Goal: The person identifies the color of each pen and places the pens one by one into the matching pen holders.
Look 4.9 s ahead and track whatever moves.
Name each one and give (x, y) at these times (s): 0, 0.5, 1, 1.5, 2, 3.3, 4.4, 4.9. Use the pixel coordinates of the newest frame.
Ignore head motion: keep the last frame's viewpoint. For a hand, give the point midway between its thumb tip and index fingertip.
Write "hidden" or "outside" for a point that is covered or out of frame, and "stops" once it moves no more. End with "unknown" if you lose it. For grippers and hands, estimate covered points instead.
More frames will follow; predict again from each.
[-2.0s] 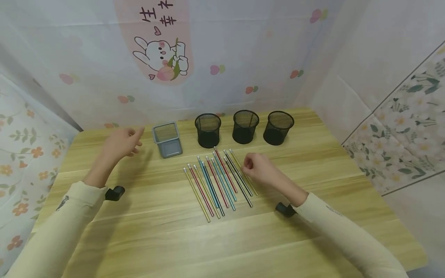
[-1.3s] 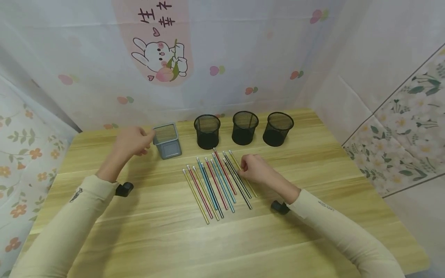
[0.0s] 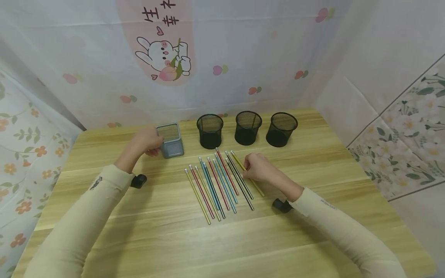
yellow pencil: (248, 173) (253, 169) (253, 167) (253, 165) (253, 162) (260, 148) (272, 128) (279, 117)
right hand: (248, 173) (254, 169) (255, 167) (256, 166) (256, 163) (263, 150) (275, 129) (283, 118)

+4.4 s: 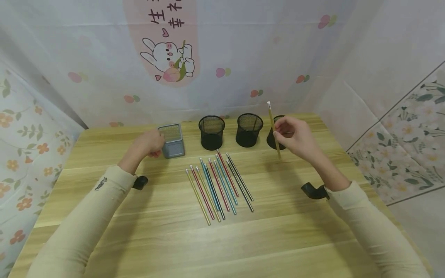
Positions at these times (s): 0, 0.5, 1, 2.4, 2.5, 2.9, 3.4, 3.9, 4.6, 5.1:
yellow pencil: (274, 130) (281, 120) (286, 109) (291, 108) (288, 111) (283, 119) (273, 122) stops
right hand: (276, 132) (285, 121) (291, 110) (295, 109) (293, 112) (288, 121) (287, 123) (285, 123) (281, 126) (277, 129)

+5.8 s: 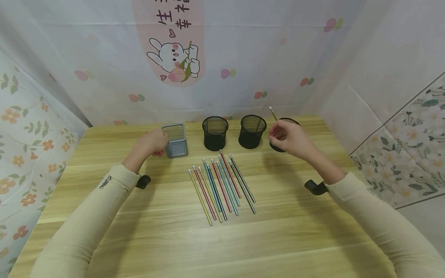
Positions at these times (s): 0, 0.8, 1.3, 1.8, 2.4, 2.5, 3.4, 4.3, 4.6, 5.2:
black pencil: (243, 178) (243, 178) (243, 178) (243, 178) (243, 178) (243, 178) (244, 178) (249, 179) (250, 177) (253, 171)
right hand: (272, 137) (262, 150) (253, 161) (246, 171) (244, 176) (244, 177) (245, 178) (249, 178) (250, 177) (254, 171)

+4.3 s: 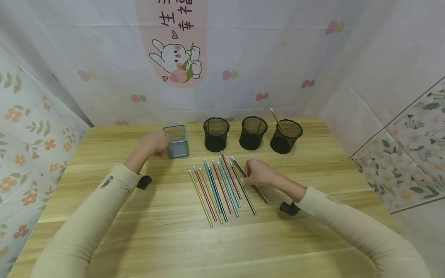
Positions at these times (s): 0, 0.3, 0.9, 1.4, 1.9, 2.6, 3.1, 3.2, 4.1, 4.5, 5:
black pencil: (250, 180) (251, 179) (254, 172) (255, 168) (255, 163) (256, 153) (259, 145) (259, 142) (260, 133) (261, 130) (263, 125)
right hand: (249, 179) (251, 179) (255, 172) (257, 169) (257, 164) (260, 155) (262, 147) (262, 145) (264, 136) (265, 134) (267, 128)

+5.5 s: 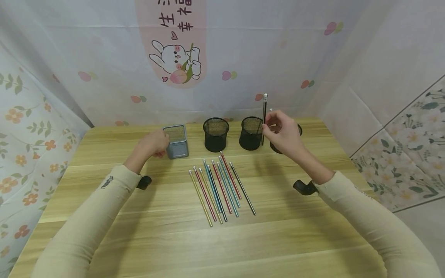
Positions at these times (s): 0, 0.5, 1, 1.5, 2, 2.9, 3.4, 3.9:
black pencil: (264, 120) (263, 114) (260, 115) (252, 125) (252, 130) (249, 132) stops
right hand: (267, 124) (266, 117) (263, 116) (257, 124) (255, 129) (255, 134) (252, 135) (248, 139)

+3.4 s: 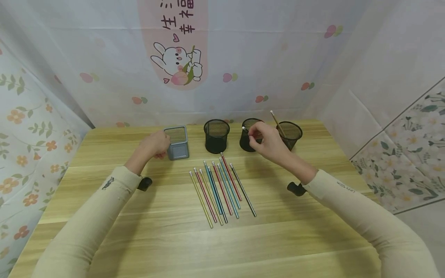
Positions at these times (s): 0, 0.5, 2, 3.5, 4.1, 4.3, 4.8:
right hand: (252, 137) (249, 141) (243, 157) (239, 176) (239, 178) stops

